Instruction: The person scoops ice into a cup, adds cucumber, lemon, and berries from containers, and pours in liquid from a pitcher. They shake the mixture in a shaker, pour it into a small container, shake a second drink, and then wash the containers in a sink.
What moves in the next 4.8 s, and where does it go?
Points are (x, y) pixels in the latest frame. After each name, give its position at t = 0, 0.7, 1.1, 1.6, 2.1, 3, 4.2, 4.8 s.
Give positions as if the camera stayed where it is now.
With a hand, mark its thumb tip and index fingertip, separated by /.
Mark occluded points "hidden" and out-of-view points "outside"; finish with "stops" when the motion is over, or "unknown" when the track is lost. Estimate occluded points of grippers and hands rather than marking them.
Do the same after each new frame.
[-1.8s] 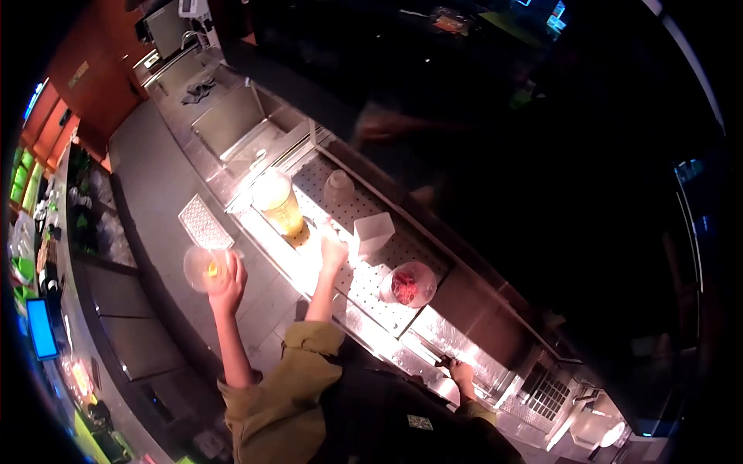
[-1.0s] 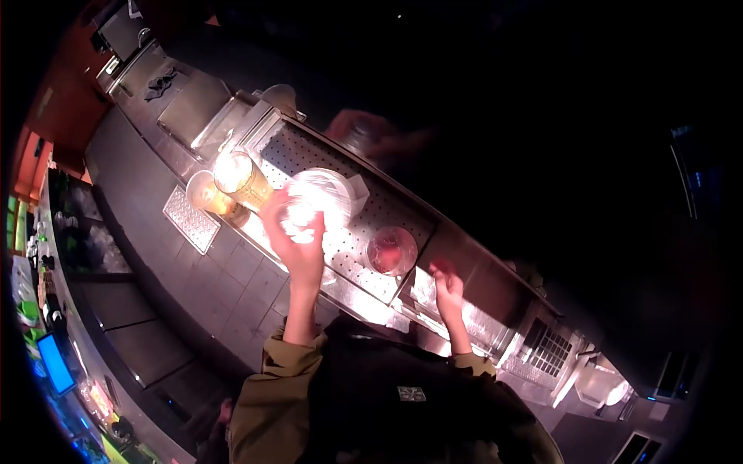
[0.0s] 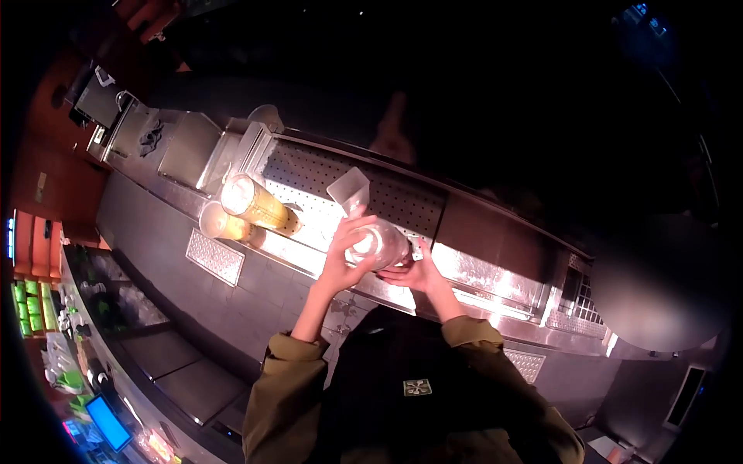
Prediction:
clear shaker body for red berry drink: (389, 248) (461, 334) (423, 463) outside (313, 426) (273, 425) (132, 212) (195, 164)
clear domed shaker lid: (367, 242) (408, 415) outside outside outside outside (84, 224) (135, 132)
left hand: (376, 255)/(366, 231) (410, 399)/(415, 393) outside outside outside (263, 447)/(224, 458) (89, 228)/(73, 209) (136, 124)/(138, 123)
right hand: (418, 236)/(397, 253) (502, 371)/(477, 344) outside outside outside/(235, 443) (219, 444)/(170, 393) (145, 190)/(140, 192) (193, 161)/(193, 163)

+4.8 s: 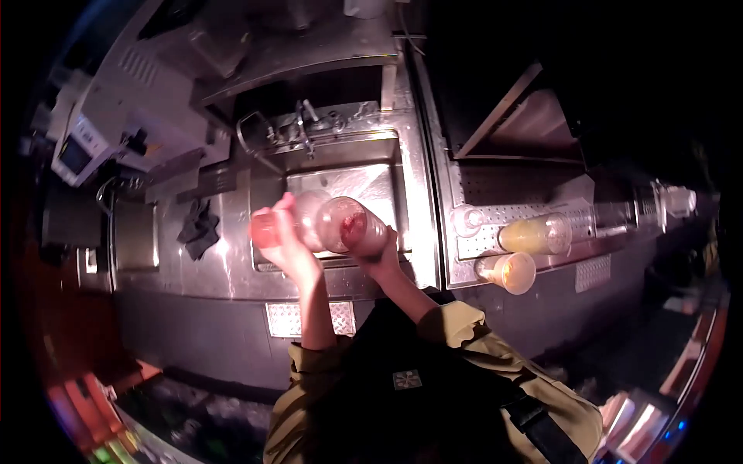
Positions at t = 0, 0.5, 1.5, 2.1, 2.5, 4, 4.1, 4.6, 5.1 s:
clear shaker body for red berry drink: (353, 229) (392, 245) (602, 357) (557, 363) (418, 247) (421, 211) (423, 211) (423, 207) (425, 203)
clear domed shaker lid: (282, 224) hidden hidden hidden hidden (341, 197) stops
square translucent container: hidden hidden (576, 193) (460, 208) (338, 240) (335, 213) (338, 213) (342, 215) (345, 217)
left hand: (283, 207)/(277, 205) (346, 222)/(348, 229) (571, 205)/(580, 178) (445, 234)/(464, 180) (332, 263)/(334, 214) (331, 231)/(326, 187) (333, 232)/(328, 189) (337, 233)/(333, 190) (341, 234)/(335, 193)
right hand: (393, 225)/(369, 229) (433, 233)/(416, 222) (605, 338)/(602, 323) (571, 349)/(564, 326) (463, 249)/(471, 231) (464, 195)/(466, 190) (466, 195)/(466, 190) (468, 186)/(465, 182) (467, 182)/(467, 176)

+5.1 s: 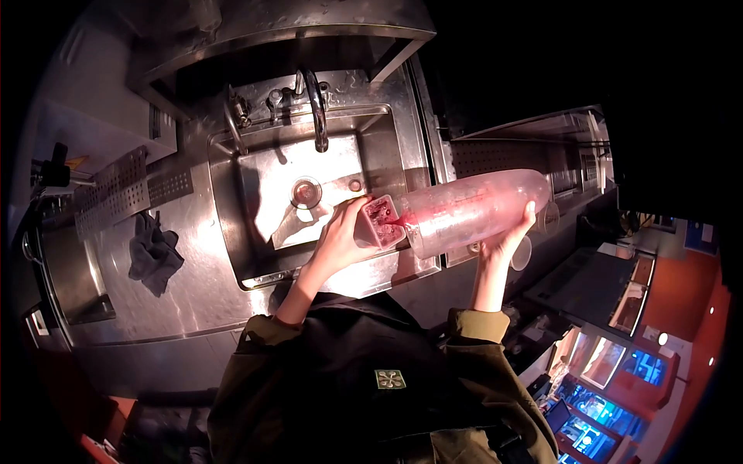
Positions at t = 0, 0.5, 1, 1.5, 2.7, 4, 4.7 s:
clear shaker body for red berry drink: (476, 211) (485, 212) (476, 214) (330, 186) hidden hidden hidden
square translucent container: (378, 224) (376, 223) (358, 222) (261, 261) outside hidden hidden
clear domed shaker lid: (465, 205) (465, 205) (465, 205) (465, 205) (465, 205) (465, 205) (527, 199)
left hand: (379, 246)/(367, 198) (378, 243)/(364, 196) (364, 243)/(346, 196) (287, 272)/(241, 245) outside (315, 406)/(293, 403) (541, 208)/(537, 191)
right hand: (533, 203)/(511, 184) (549, 210)/(531, 183) (546, 214)/(527, 171) (368, 173)/(351, 179) (263, 332)/(264, 315) (498, 301)/(493, 295) (553, 285)/(551, 278)

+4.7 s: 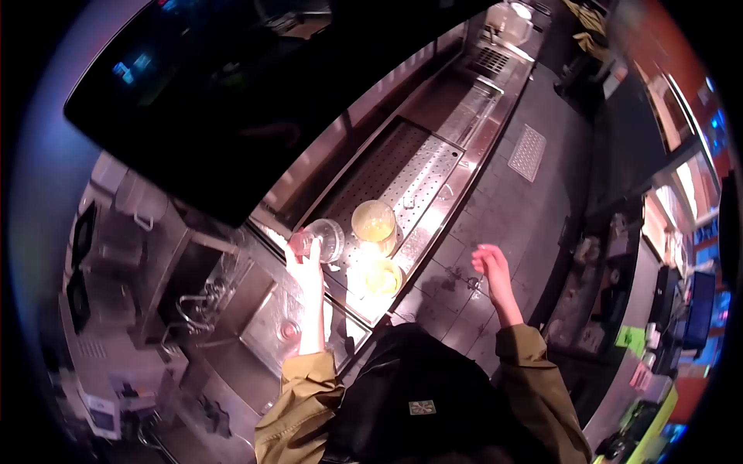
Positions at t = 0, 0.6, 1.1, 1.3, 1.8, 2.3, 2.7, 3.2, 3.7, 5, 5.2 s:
clear shaker body for yellow drink: (374, 225) (381, 233) (375, 235) (372, 237) (374, 197) (518, 264) (542, 395) (578, 424) (551, 427) (551, 363) (539, 374)
clear domed shaker lid: (320, 241) (373, 209) (372, 210) (365, 210) (381, 210) (479, 426) outside outside outside outside outside
left hand: (321, 241)/(306, 234) (388, 215)/(368, 196) (385, 216)/(366, 198) (374, 218)/(357, 198) (387, 210)/(365, 192) (487, 404)/(478, 422) outside outside outside outside outside
right hand: (482, 253)/(476, 246) (375, 242)/(379, 193) (386, 235)/(383, 192) (397, 214)/(394, 228) (395, 172)/(377, 176) (576, 275)/(522, 218) (603, 429)/(574, 349) (575, 439)/(531, 403) (606, 426)/(572, 399) (665, 339)/(662, 316) (670, 381)/(672, 363)

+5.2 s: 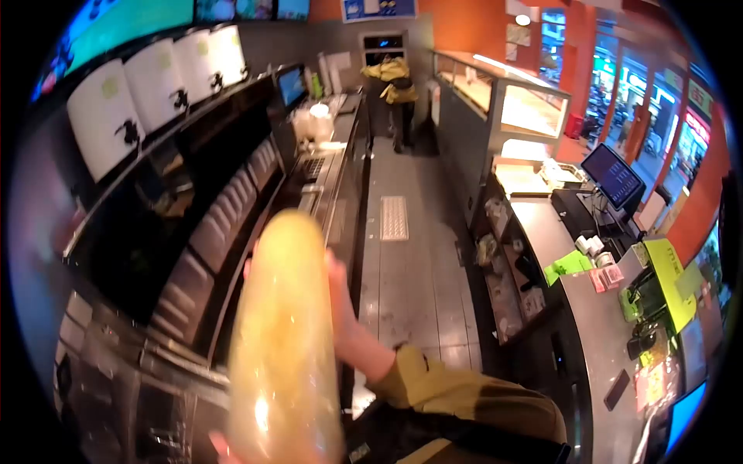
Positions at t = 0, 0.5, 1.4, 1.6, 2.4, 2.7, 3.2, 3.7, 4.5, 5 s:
clear shaker body for yellow drink: (286, 331) (284, 293) (283, 326) (261, 308) (181, 422) (243, 431) (284, 402) (231, 427) outside (223, 452)
clear domed shaker lid: (310, 434) (335, 412) (386, 379) (357, 353) (157, 446) (236, 427) (305, 402) (234, 429) outside (180, 456)
plastic cup with citrus slices: (262, 362) (262, 362) (262, 362) (262, 362) (262, 362) (262, 362) (260, 357) (239, 363) stops
left hand: (305, 424)/(253, 413) (314, 423)/(280, 412) (383, 392)/(373, 387) (357, 388)/(344, 383) (187, 451)/(168, 444) (193, 420)/(187, 402) (269, 374)/(251, 356) (211, 410)/(195, 402) outside (175, 461)/(182, 457)
right hand: (326, 249)/(272, 241) (306, 247)/(269, 236) (256, 284)/(224, 306) (250, 288)/(223, 310) (224, 381)/(215, 395) (248, 393)/(238, 401) (287, 391)/(276, 396) (237, 407)/(228, 416) (234, 452)/(227, 455) (237, 447)/(233, 449)

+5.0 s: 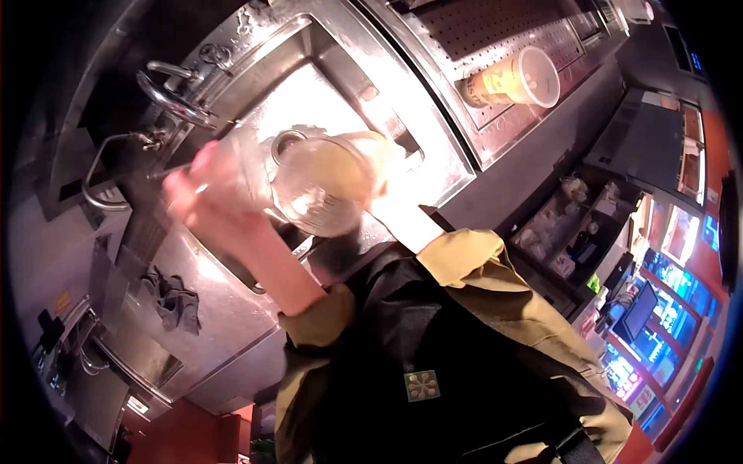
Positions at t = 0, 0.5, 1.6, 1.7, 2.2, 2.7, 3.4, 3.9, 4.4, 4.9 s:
clear shaker body for yellow drink: (329, 180) (541, 211) (576, 70) (578, 70) (584, 69) (585, 69) (586, 68) (594, 68) (577, 64) (565, 92)
clear domed shaker lid: (223, 180) hidden (304, 209) (304, 209) (304, 209) (304, 209) (304, 209) (304, 209) (304, 209) hidden
plastic cup with citrus slices: (513, 80) (513, 80) (522, 76) (519, 74) (523, 74) (521, 73) (525, 73) (523, 73) (546, 72) (538, 73)
left hand: (178, 178)/(202, 160) (327, 167)/(319, 169) (552, 92)/(519, 46) (547, 93)/(514, 47) (548, 95)/(512, 41) (540, 105)/(506, 43) (536, 105)/(500, 48) (525, 105)/(494, 50) (541, 107)/(513, 34) (539, 82)/(552, 71)
right hand: (388, 195)/(366, 189) (541, 204)/(528, 181) (624, 78)/(606, 62) (625, 76)/(606, 60) (630, 75)/(611, 59) (633, 77)/(612, 62) (635, 76)/(616, 62) (644, 76)/(627, 65) (626, 77)/(604, 60) (582, 107)/(561, 95)

